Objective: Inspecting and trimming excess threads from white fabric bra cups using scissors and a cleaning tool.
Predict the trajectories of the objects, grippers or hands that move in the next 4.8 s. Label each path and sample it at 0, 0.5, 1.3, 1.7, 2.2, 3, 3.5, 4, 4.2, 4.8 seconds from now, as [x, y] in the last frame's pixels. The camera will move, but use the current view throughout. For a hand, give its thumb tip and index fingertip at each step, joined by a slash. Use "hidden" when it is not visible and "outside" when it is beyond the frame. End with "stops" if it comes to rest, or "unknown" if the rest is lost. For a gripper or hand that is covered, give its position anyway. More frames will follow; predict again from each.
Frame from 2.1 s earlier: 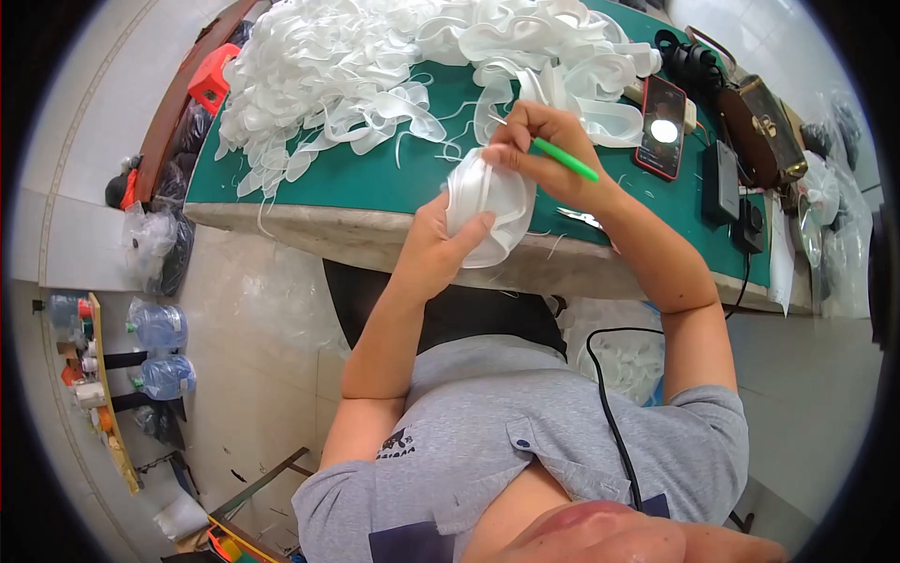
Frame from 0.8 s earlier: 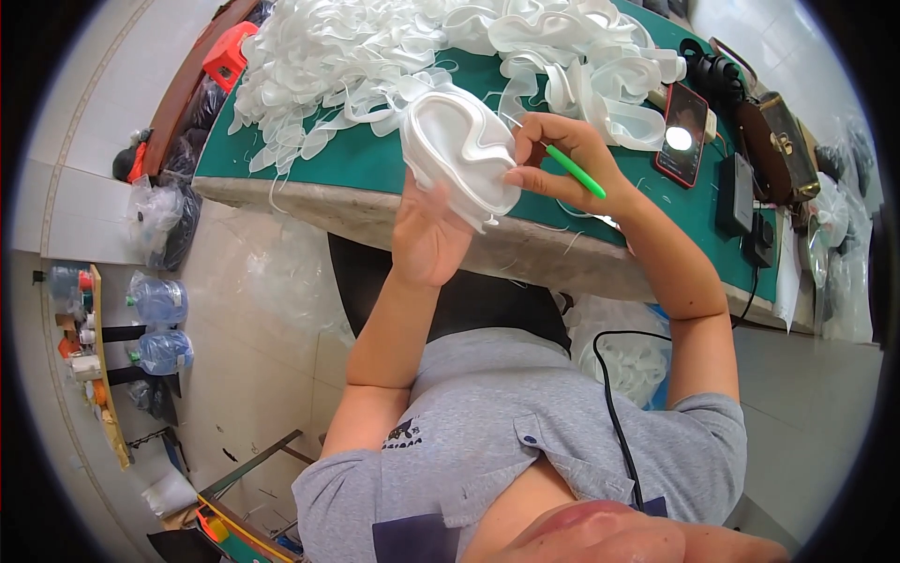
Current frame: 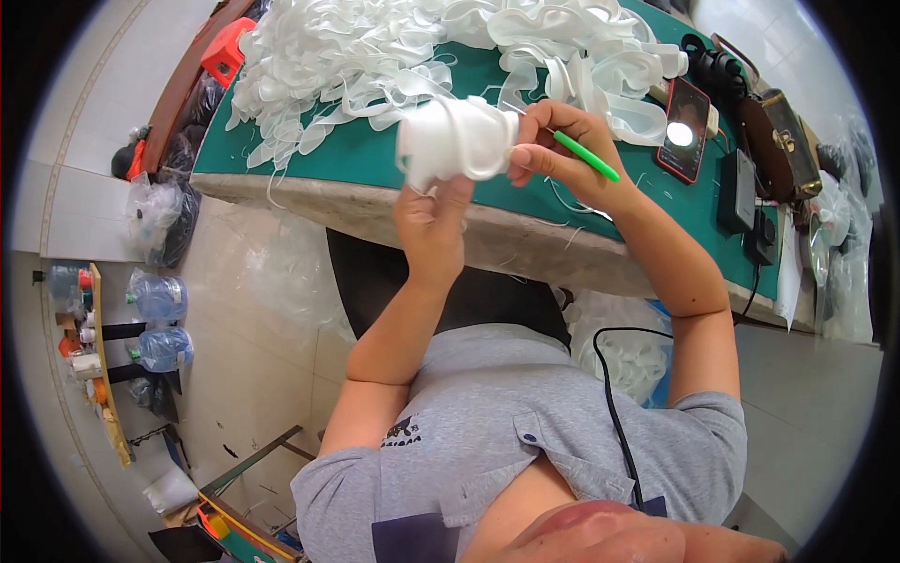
green-handled pick tool: [579, 152] [591, 191] [578, 168] [576, 179] [569, 213] [579, 191] [584, 197] [575, 218] [560, 248] [590, 210]
white fabric bra cup piece: [456, 141] [473, 197] [468, 158] [465, 162] [461, 160] [464, 159] [465, 159] [465, 159] [466, 158] [482, 169]
left hand: [472, 176]/[451, 143] [415, 162]/[462, 144] [456, 174]/[438, 144] [451, 174]/[437, 139] [447, 172]/[441, 145] [444, 178]/[446, 136] [454, 183]/[443, 137] [446, 180]/[443, 140] stops
right hand: [519, 158]/[525, 150] [538, 174]/[527, 154] [509, 194]/[507, 179] [507, 196]/[503, 180] [501, 205]/[500, 186] [508, 205]/[507, 184] [509, 207]/[505, 187] [502, 214]/[502, 194] [500, 220]/[500, 199] [520, 192]/[522, 174]

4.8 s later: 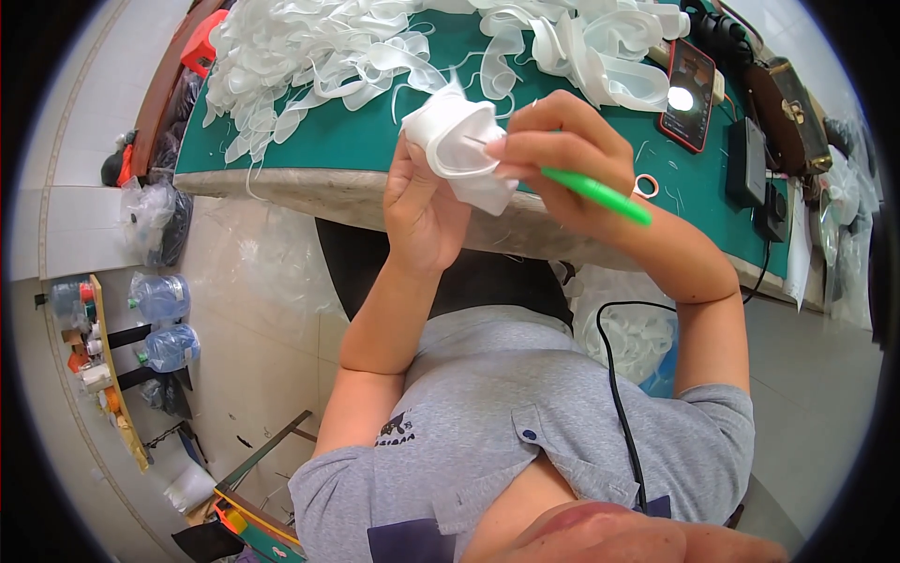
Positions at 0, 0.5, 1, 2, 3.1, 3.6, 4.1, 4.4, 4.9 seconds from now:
green-handled pick tool: [585, 189] [520, 211] [550, 209] [574, 151] [583, 166] [577, 193] [598, 89] [673, 36] [657, 25]
white fabric bra cup piece: [458, 145] [475, 235] [469, 225] [463, 133] [446, 125] [440, 135] [472, 123] [462, 99] [503, 144]
left hand: [422, 155]/[429, 112] [468, 146]/[493, 142] [466, 150]/[480, 137] [416, 135]/[435, 113] [430, 155]/[409, 122] [450, 163]/[433, 124] [439, 156]/[421, 136] [396, 155]/[376, 132] [362, 161]/[476, 123]
right hand: [503, 169]/[501, 150] [505, 180]/[475, 157] [507, 174]/[475, 142] [509, 117]/[498, 108] [498, 188]/[494, 164] [491, 198]/[488, 171] [531, 78]/[518, 76] [622, 9]/[602, 6] [624, 17]/[576, 24]

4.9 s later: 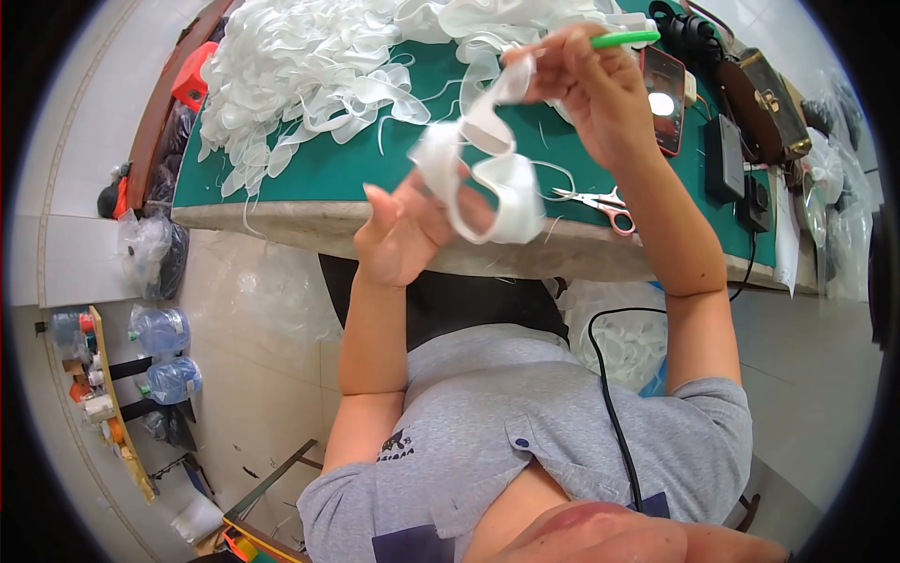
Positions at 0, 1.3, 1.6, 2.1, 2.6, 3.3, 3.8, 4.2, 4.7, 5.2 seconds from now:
green-handled pick tool: [616, 39] [538, 164] [513, 187] [563, 138] [537, 170] [544, 166] [553, 129] [565, 114] [587, 130] [653, 172]
white fabric bra cup piece: [481, 169] [468, 173] [466, 176] [444, 163] [435, 164] [442, 156] [452, 157] [470, 162] [515, 179] [461, 201]
left hand: [353, 193]/[456, 150] [406, 155]/[474, 139] [433, 152]/[468, 140] [381, 157]/[419, 128] [453, 158]/[420, 139] [435, 144]/[435, 133] [453, 146]/[449, 139] [438, 156]/[450, 145] [390, 119]/[374, 112] [422, 171]/[454, 155]
right hand: [584, 37]/[541, 48] [492, 141]/[489, 127] [486, 159]/[477, 143] [497, 114]/[512, 116] [481, 147]/[497, 146] [483, 144]/[509, 149] [479, 130]/[518, 132] [496, 121]/[535, 121] [506, 143]/[560, 125] [605, 136]/[601, 109]

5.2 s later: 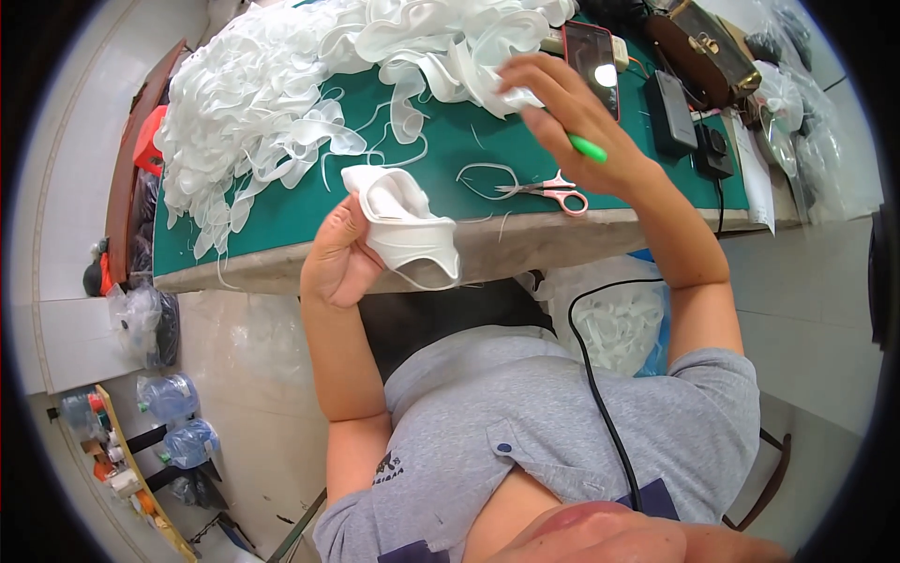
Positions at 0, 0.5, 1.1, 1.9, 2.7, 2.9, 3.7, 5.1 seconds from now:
green-handled pick tool: [584, 146] [576, 200] [516, 186] [519, 196] [448, 119] [486, 92] [525, 220] [499, 188]
pink-handled scissors: [548, 190] [546, 186] [478, 180] [485, 186] [421, 113] [444, 88] [488, 167] [488, 167]
white fabric bra cup piece: [402, 222] [426, 241] [409, 272] [415, 274] [361, 196] [339, 159] [403, 209] [436, 185]
translucent white fabric offcut: hidden hidden [459, 257] [470, 258] [425, 189] [409, 189] stops
left hand: [357, 204]/[388, 180] [405, 214]/[420, 190] [411, 219]/[435, 197] [416, 223]/[448, 204] [363, 141]/[393, 131] [301, 123]/[327, 124] [363, 192]/[380, 181] [330, 222]/[313, 155]
right hand: [526, 123]/[515, 99] [589, 199]/[567, 172] [533, 159]/[479, 148] [535, 167]/[478, 154] [475, 110]/[415, 92] [488, 99]/[457, 71] [456, 211]/[457, 194] [453, 179]/[481, 170]

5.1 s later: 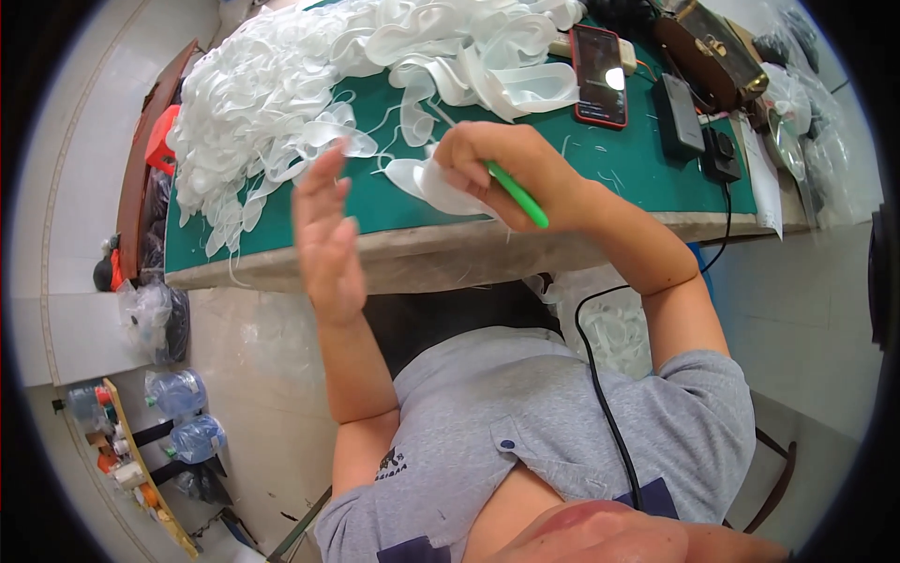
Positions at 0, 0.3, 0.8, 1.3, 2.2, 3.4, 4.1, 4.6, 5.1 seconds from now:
green-handled pick tool: [512, 190] [521, 182] [536, 162] [572, 111] [543, 77] [567, 104] [488, 116] [534, 136] [514, 184]
white fabric bra cup piece: [450, 186] [444, 208] [437, 204] [221, 107] [266, 194] [172, 77] hidden hidden hidden
white fabric bra cup piece: hidden hidden hidden hidden hidden [501, 76] [438, 145] [408, 136] [393, 150]
left hand: [345, 217]/[330, 152] [429, 211]/[432, 170] [439, 214]/[426, 177] [192, 91]/[190, 87] [372, 39]/[374, 32] [164, 84]/[162, 76] [388, 145]/[418, 129] [392, 167]/[402, 134] [395, 178]/[392, 149]
right hand: [466, 180]/[494, 172] [467, 174]/[492, 172] [484, 143]/[487, 129] [528, 93]/[520, 83] [509, 62]/[504, 51] [514, 75]/[536, 70] [442, 118]/[450, 99] [464, 140]/[452, 135] [442, 184]/[439, 167]

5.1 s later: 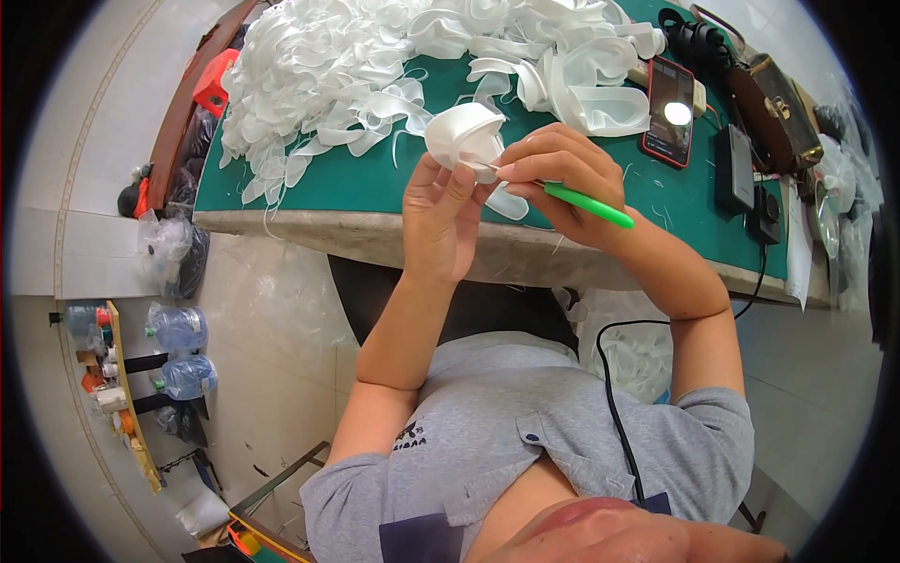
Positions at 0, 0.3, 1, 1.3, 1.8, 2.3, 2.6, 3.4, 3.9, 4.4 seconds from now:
green-handled pick tool: [579, 201] [571, 200] [603, 137] [555, 175] [565, 138] [568, 137] [567, 133] [594, 219] [602, 205] hidden
pink-handled scissors: [582, 188] [582, 188] [582, 188] [582, 188] [582, 188] [582, 188] [582, 188] [571, 180] [576, 178] [631, 133]
white fabric bra cup piece: [465, 141] [465, 141] [478, 137] [488, 185] [474, 156] [482, 158] [479, 157] [466, 170] stops
left hand: [462, 168]/[462, 139] [464, 170]/[459, 146] [415, 165]/[449, 142] [432, 151]/[483, 149] [482, 183]/[478, 138] [481, 192]/[491, 155] [484, 194]/[490, 147] [454, 174]/[452, 139] [466, 185]/[455, 141] [475, 196]/[466, 137]
right hand: [508, 186]/[511, 169] [504, 191]/[506, 172] [541, 128]/[530, 124] [512, 172]/[502, 171] [513, 142]/[529, 139] [517, 151]/[540, 144] [517, 145]/[539, 137] [593, 211]/[591, 188] [610, 210]/[602, 182] [669, 169]/[650, 125]

